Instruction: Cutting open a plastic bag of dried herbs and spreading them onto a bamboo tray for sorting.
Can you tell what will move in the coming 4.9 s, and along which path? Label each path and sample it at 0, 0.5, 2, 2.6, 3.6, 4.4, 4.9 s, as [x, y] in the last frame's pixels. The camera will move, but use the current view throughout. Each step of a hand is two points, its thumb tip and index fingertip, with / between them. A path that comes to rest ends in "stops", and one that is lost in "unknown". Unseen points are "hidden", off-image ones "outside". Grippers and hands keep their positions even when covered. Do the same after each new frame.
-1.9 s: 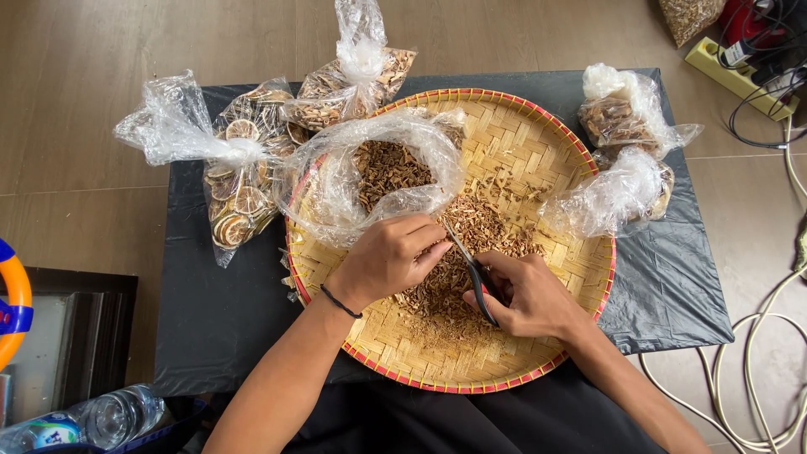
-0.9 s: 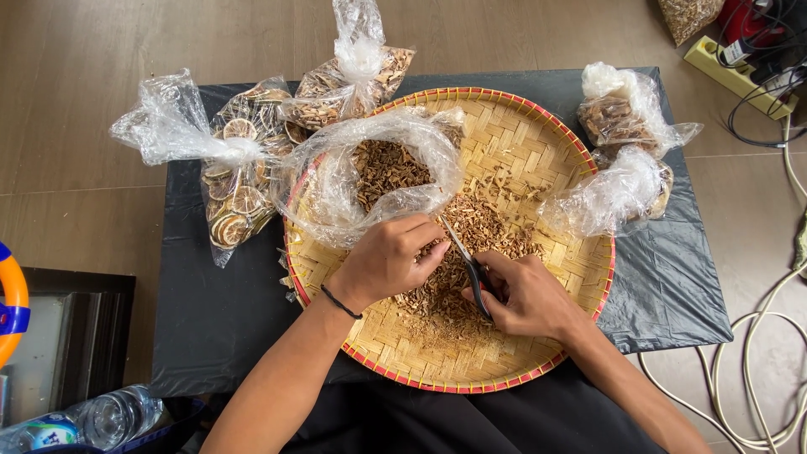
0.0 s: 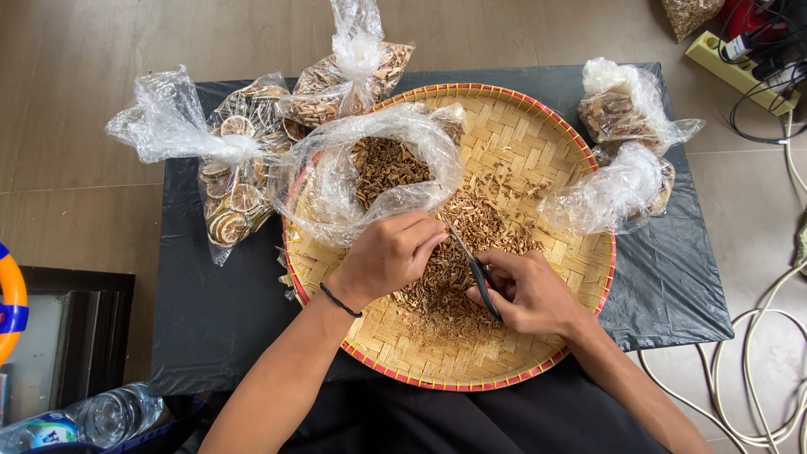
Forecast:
left hand: [442, 233]/[447, 236] [446, 235]/[449, 238] [439, 231]/[452, 237] [443, 229]/[452, 235] [438, 236]/[456, 245] [447, 239]/[456, 242] [445, 242]/[457, 250]

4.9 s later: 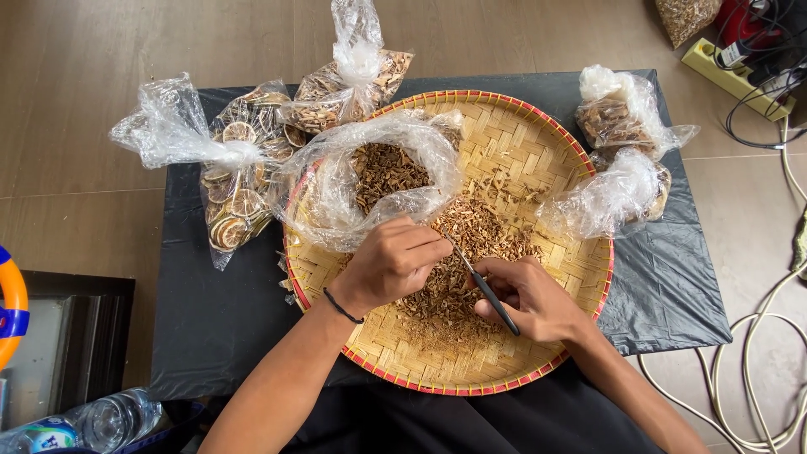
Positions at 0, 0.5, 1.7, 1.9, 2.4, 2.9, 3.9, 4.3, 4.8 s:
black-handled scissors: [477, 276] [481, 270] [456, 181] [459, 181] [458, 183] [456, 185] [454, 187] stops
left hand: [443, 246]/[455, 254] [440, 244]/[451, 248] [401, 209]/[395, 196] [384, 201]/[386, 195] [389, 206]/[397, 185] [385, 195]/[396, 184] [398, 209]/[407, 194] [376, 197]/[388, 185] [395, 204]/[406, 177]
right hand: [478, 311]/[463, 292] [479, 303]/[467, 282] [468, 214]/[457, 175] [470, 215]/[458, 172] [469, 218]/[457, 174] [469, 222]/[455, 178] stops

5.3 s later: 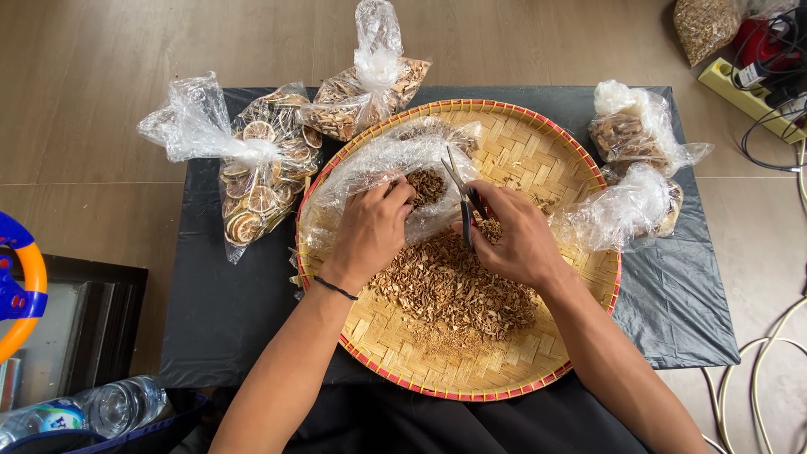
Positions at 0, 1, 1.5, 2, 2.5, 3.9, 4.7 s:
black-handled scissors: [464, 197] [463, 198] [463, 199] [462, 199] [463, 200] [462, 247] [464, 247]
left hand: [407, 205]/[418, 196] [404, 203]/[410, 199] [406, 211]/[422, 186] [407, 208]/[418, 199] [405, 208]/[411, 201] [416, 201]/[412, 196] [424, 207]/[430, 206]
right hand: [473, 226]/[462, 183] [475, 231]/[463, 189] [474, 231]/[462, 188] [475, 232]/[462, 190] [474, 232]/[462, 191] [470, 283]/[456, 247] [463, 281]/[460, 250]

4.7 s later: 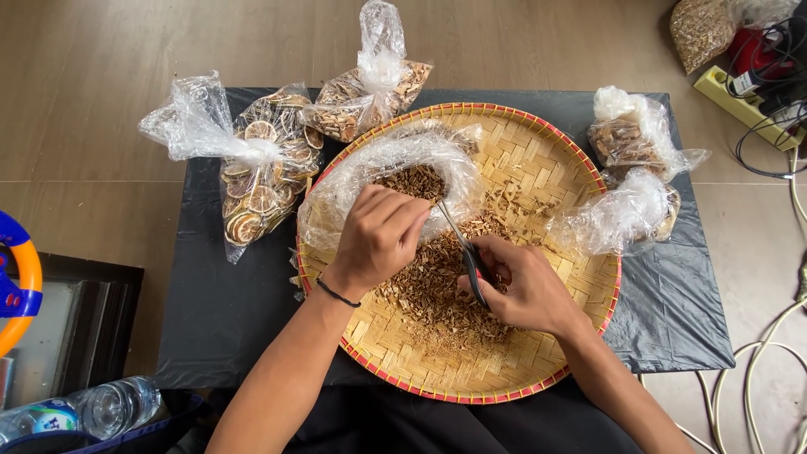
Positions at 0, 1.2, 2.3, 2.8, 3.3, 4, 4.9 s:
black-handled scissors: [467, 250] [472, 258] [471, 266] stops
left hand: [427, 210]/[433, 208] [443, 224]/[447, 231] [446, 235]/[450, 237] [443, 234]/[446, 242] [445, 238]/[447, 244] [448, 236]/[451, 240] [444, 238]/[451, 248]
right hand: [465, 283]/[462, 253] [469, 292]/[461, 273] [472, 302]/[465, 285] [470, 295]/[464, 281] [471, 297]/[466, 283] [470, 293]/[463, 281] [472, 300]/[466, 285]

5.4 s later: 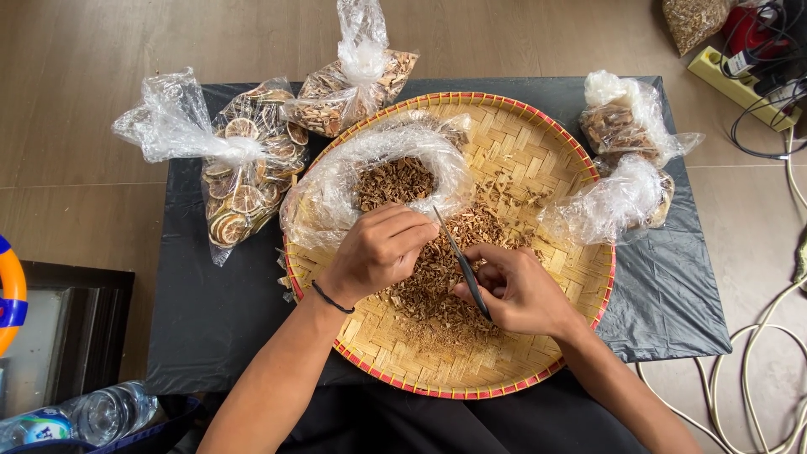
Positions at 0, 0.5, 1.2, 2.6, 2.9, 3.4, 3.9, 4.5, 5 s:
black-handled scissors: [463, 260] [464, 262] [465, 266] [465, 272] [463, 271] [463, 272] [487, 238] [445, 171] [441, 179]
left hand: [429, 228]/[439, 237] [434, 233]/[438, 241] [438, 239]/[439, 242] [440, 240]/[440, 243] [440, 240]/[440, 242] [438, 240]/[438, 242] [429, 228]/[432, 220] [429, 236]/[429, 229] [426, 228]/[424, 226]
right hand: [463, 292]/[456, 275] [464, 294]/[457, 281] [466, 300]/[452, 288] [461, 299]/[456, 295] [463, 300]/[457, 291] [467, 302]/[458, 291] [474, 268]/[473, 240] [457, 204]/[454, 168] [452, 207]/[448, 179]

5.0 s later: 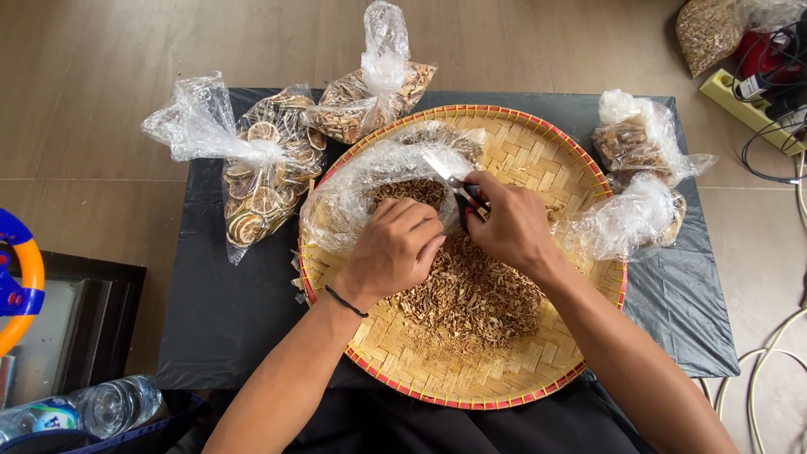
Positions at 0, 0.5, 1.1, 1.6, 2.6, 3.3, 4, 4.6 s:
black-handled scissors: [458, 188] [488, 199] [457, 177] [493, 142] [511, 169] [464, 173] [457, 171] [466, 177]
open clear plastic bag of dark dried herbs: [392, 182] [392, 179] [385, 181] [391, 173] [403, 188] [402, 182] [406, 177] [409, 178]
left hand: [442, 234]/[440, 233] [424, 228]/[438, 220] [425, 225]/[440, 231] [419, 216]/[445, 218] [423, 212]/[408, 186] [405, 204]/[399, 176] [383, 193]/[391, 205] [400, 206]/[400, 173]
right hand: [467, 215]/[465, 187] [464, 235]/[473, 210] [461, 204]/[457, 172] [467, 169]/[477, 148] [475, 216]/[515, 176] [462, 211]/[453, 178] [463, 200]/[457, 166] [444, 212]/[470, 167]

